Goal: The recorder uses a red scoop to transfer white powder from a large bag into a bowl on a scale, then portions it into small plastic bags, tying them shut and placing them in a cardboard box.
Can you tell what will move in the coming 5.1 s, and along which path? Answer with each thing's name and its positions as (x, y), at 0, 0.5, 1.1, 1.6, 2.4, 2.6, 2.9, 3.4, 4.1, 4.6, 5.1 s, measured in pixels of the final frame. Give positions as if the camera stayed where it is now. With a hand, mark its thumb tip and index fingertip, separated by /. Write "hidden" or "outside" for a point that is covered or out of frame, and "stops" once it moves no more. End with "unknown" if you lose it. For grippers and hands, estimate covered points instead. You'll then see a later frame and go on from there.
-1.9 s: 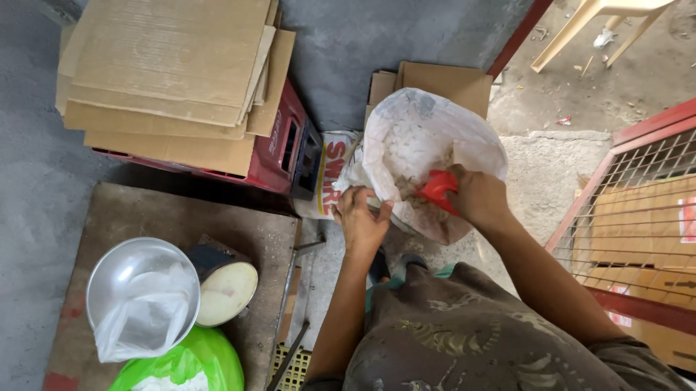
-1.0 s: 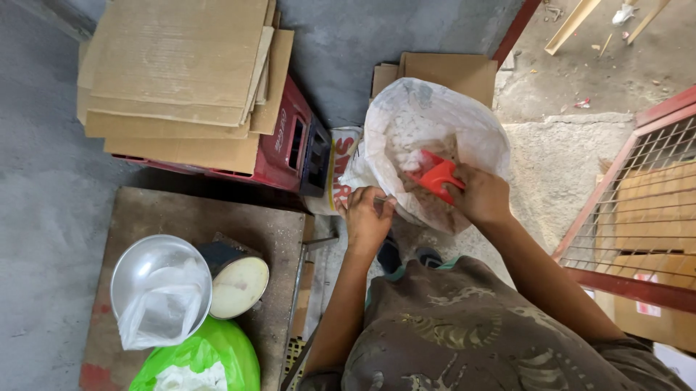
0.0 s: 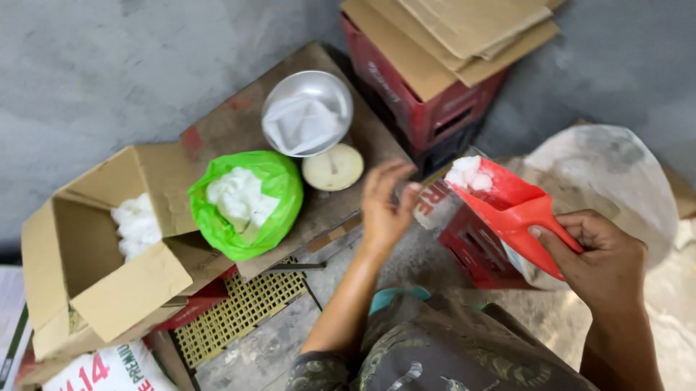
red plastic scoop: (513, 211) (356, 164) (305, 105) (372, 141) (602, 230) (587, 210) (566, 221) (632, 223) (609, 210) (583, 190) (581, 188)
left hand: (416, 187)/(410, 167) (285, 150)/(281, 137) (282, 131)/(276, 110) (283, 138)/(273, 121) (529, 211)/(526, 180) (512, 208)/(490, 195) (524, 248)/(525, 265) (533, 249)/(535, 266) (517, 218)/(500, 214) (531, 177)/(535, 157) (539, 182)/(544, 164)
right hand: (542, 230)/(555, 219) (372, 167)/(377, 160) (312, 114)/(313, 113) (392, 151)/(402, 146) (624, 249)/(627, 252) (605, 227)/(619, 227) (577, 230)/(589, 224) (640, 248)/(658, 252) (616, 228)/(634, 229) (586, 205)/(599, 204) (584, 198)/(597, 197)

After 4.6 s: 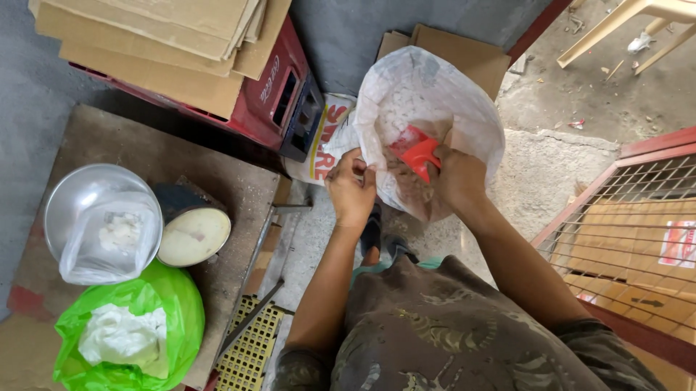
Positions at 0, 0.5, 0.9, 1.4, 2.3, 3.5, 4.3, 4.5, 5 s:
red plastic scoop: (418, 152) (415, 150) (418, 148) (436, 168) (289, 296) (189, 255) (472, 194) (450, 181) (435, 153)
left hand: (370, 170)/(361, 152) (378, 173)/(372, 155) (382, 174)/(374, 156) (377, 184)/(367, 168) (231, 344)/(214, 338) (159, 326)/(113, 316) (378, 219)/(360, 195) (376, 200)/(357, 175) (384, 185)/(358, 151)
right hand: (427, 165)/(436, 156) (422, 159)/(431, 151) (428, 162)/(437, 154) (462, 189)/(472, 181) (320, 299)/(320, 285) (212, 259)/(223, 241) (496, 208)/(508, 198) (467, 189)/(478, 178) (446, 165)/(456, 162)

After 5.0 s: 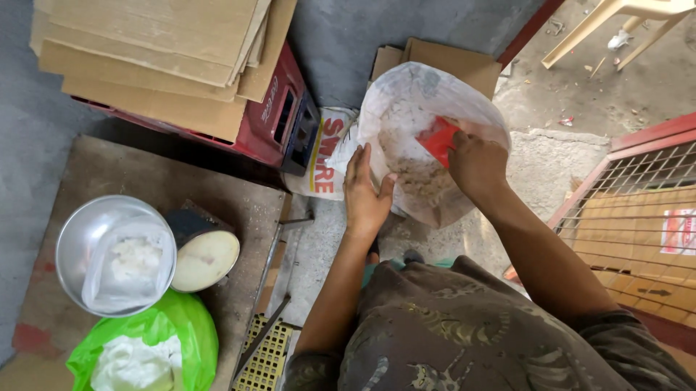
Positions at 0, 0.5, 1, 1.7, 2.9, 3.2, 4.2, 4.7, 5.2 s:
red plastic scoop: (439, 140) (431, 135) (419, 130) (440, 174) (206, 291) (126, 300) (223, 262) (415, 185) (447, 173)
left hand: (393, 176)/(365, 145) (398, 180)/(374, 148) (399, 182)/(375, 148) (393, 201)/(366, 171) (170, 347)/(120, 340) (151, 312)/(102, 307) (156, 328)/(100, 320) (285, 263)/(256, 241) (380, 209)/(354, 183)
right hand: (451, 150)/(461, 147) (438, 146)/(447, 138) (429, 144)/(436, 136) (470, 192)/(476, 179) (239, 292)/(239, 272) (145, 301)/(137, 282) (249, 261)/(252, 257) (442, 192)/(451, 191) (464, 181)/(472, 171)

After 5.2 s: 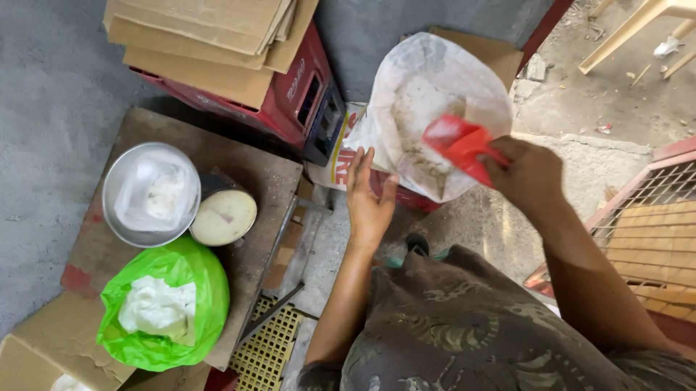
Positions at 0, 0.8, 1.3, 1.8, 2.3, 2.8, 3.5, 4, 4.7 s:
red plastic scoop: (464, 148) (440, 146) (432, 120) (421, 116) (440, 137) (405, 182) (188, 203) (139, 195) (269, 189)
left hand: (392, 177)/(369, 148) (404, 159)/(382, 131) (404, 155)/(396, 129) (402, 158)/(394, 134) (387, 160)/(376, 136) (353, 207)/(337, 184) (165, 242)/(123, 235) (166, 226)/(135, 214) (206, 239)/(176, 224)
right hand: (480, 156)/(490, 147) (453, 150)/(460, 139) (441, 130)/(448, 123) (429, 121)/(436, 111) (463, 152)/(470, 143) (434, 194)/(442, 184) (208, 202)/(211, 183) (157, 192)/(159, 188) (294, 185)/(295, 176)

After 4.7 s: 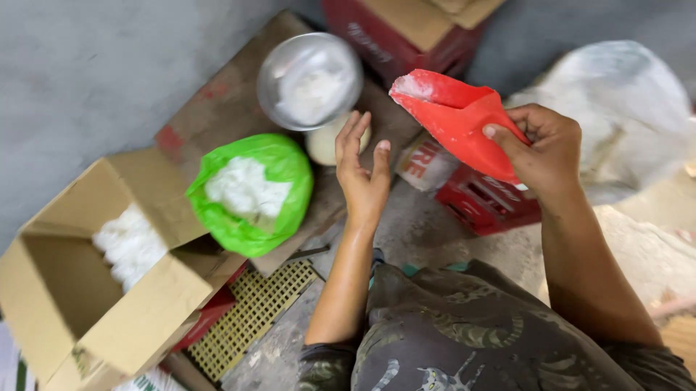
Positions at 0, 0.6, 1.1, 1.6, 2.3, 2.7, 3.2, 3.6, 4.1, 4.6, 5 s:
red plastic scoop: (459, 122) outside (685, 163) (594, 147) (587, 132) (603, 142) (588, 181) (489, 177) (335, 111) (301, 100) (365, 92)
left hand: (384, 142)/(368, 115) (542, 145)/(525, 126) (543, 118)/(530, 122) (536, 148)/(520, 157) (543, 154)/(522, 163) (544, 159)/(519, 167) (527, 186)/(512, 193) (430, 192)/(420, 199) (294, 145)/(276, 126) (290, 125)/(274, 104) (293, 126)/(269, 103)
right hand: (491, 127)/(496, 119) outside outside (603, 156)/(611, 151) (591, 145)/(601, 140) (619, 158)/(630, 152) (619, 204)/(630, 195) (522, 192)/(530, 176) (351, 120)/(355, 105) (320, 106)/(322, 99) (388, 100)/(399, 80)

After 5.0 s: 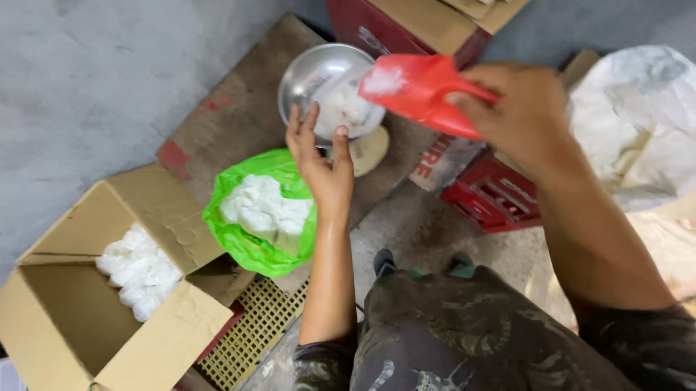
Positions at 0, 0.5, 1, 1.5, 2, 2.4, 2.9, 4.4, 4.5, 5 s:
red plastic scoop: (424, 92) (649, 153) (638, 147) (643, 145) (637, 138) (620, 127) (637, 138) (344, 98) (343, 86) (347, 93)
left hand: (343, 130)/(318, 106) (539, 154)/(533, 131) (574, 162)/(575, 127) (579, 164)/(582, 131) (585, 164)/(587, 128) (584, 165)/(584, 129) (594, 159)/(595, 125) (334, 138)/(306, 114) (333, 133)/(308, 110) (327, 130)/(305, 105)
right hand: (453, 99)/(463, 79) (690, 155)/outside (649, 159)/(662, 159) (654, 159)/(663, 158) (645, 151)/(654, 151) (628, 137)/(635, 133) (656, 152)/(667, 145) (365, 104)/(368, 105) (359, 101)/(364, 102) (367, 96)/(370, 96)

